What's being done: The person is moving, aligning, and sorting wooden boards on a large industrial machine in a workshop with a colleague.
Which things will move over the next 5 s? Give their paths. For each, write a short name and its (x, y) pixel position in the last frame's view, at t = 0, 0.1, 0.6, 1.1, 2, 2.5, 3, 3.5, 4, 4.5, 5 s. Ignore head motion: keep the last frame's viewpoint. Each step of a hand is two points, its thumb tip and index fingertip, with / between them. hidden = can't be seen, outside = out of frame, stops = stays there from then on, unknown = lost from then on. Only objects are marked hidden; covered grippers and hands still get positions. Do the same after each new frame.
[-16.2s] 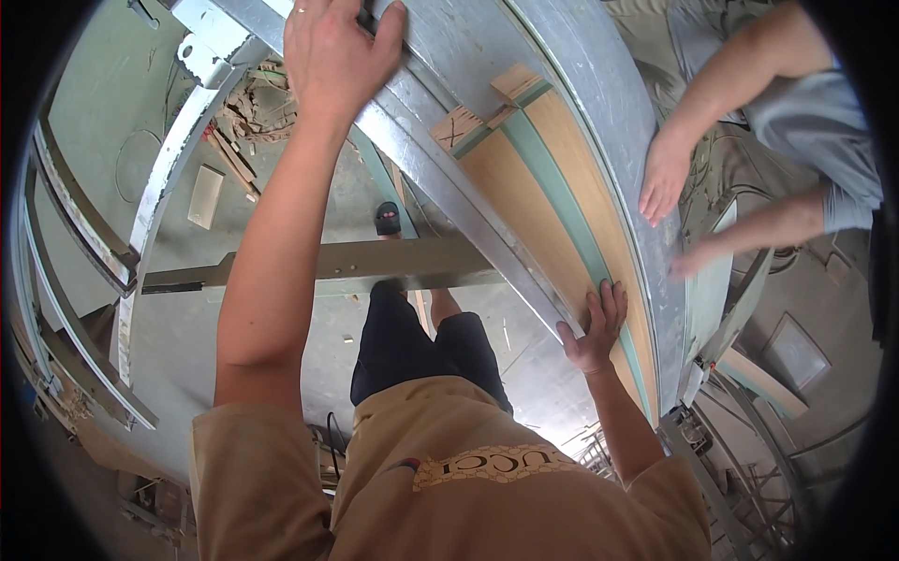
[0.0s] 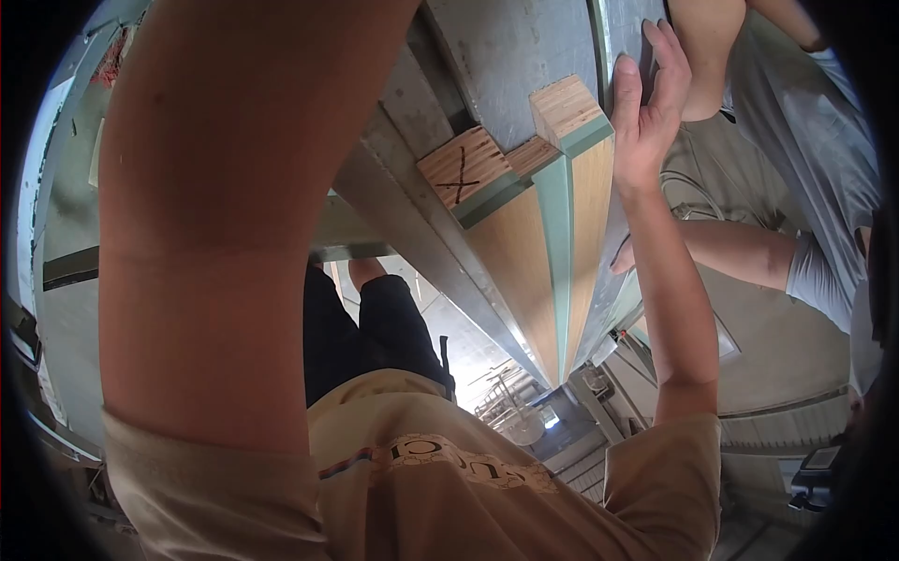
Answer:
right hand: (627, 60)/(649, 25) (628, 62)/(650, 30) (626, 62)/(651, 29) (619, 48)/(645, 20) (623, 47)/(648, 19) (619, 36)/(643, 10) (616, 32)/(640, 6) (621, 34)/(645, 8) (621, 38)/(649, 13) (627, 54)/(650, 27) (632, 64)/(656, 34)

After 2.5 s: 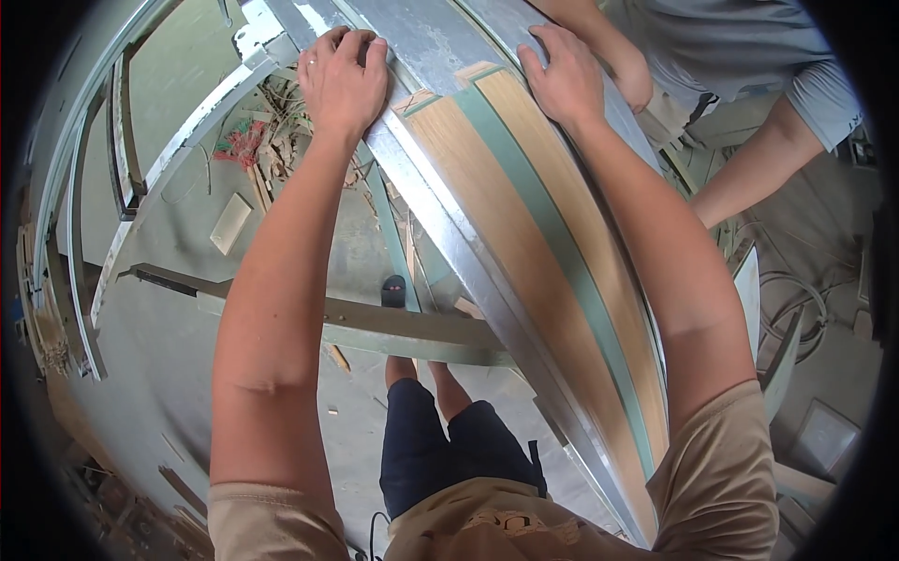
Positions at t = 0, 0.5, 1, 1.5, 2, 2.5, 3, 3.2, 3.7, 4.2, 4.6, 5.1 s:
left hand: (382, 42)/(370, 32) (384, 43)/(371, 35) (385, 42)/(371, 35) (382, 39)/(374, 30) (340, 106)/(318, 86) (327, 315)/(321, 312) (343, 327)/(327, 316) (344, 327)/(328, 313) unknown
right hand: (525, 48)/(537, 29) (525, 48)/(536, 29) (526, 46)/(538, 27) (528, 48)/(541, 28) (543, 59)/(550, 37) (551, 63)/(557, 39) (550, 59)/(554, 34) (552, 60)/(557, 35) (554, 61)/(557, 36) (552, 61)/(558, 35) (549, 57)/(553, 33) (491, 67)/(508, 44)

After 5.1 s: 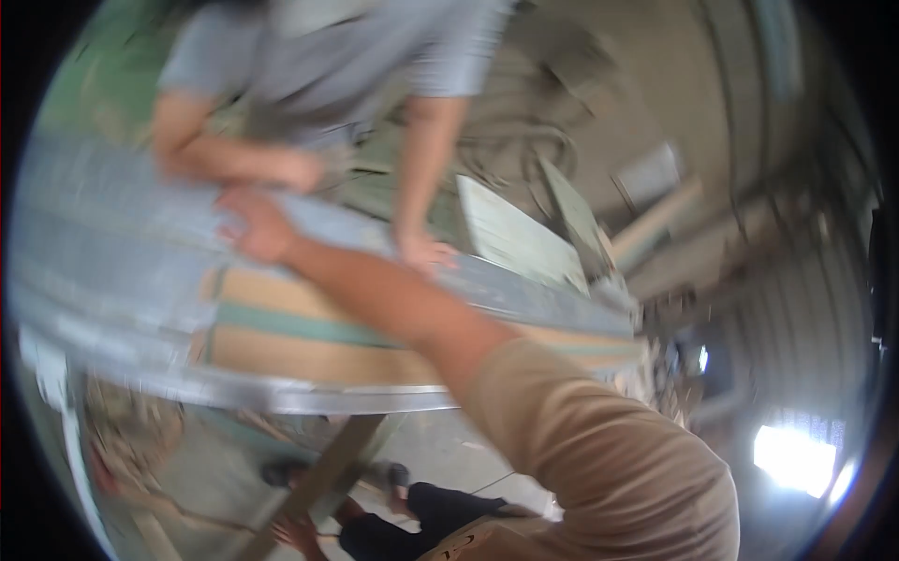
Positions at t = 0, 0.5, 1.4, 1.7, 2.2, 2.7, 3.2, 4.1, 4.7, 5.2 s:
left hand: (300, 512)/(276, 512) (332, 492)/(311, 490) (468, 393)/(482, 342) (464, 386)/(474, 336) (465, 397)/(483, 344) (484, 403)/(491, 348) unknown
right hand: (221, 235)/(220, 205) (436, 418)/(436, 383) outside outside outside outside outside outside outside outside

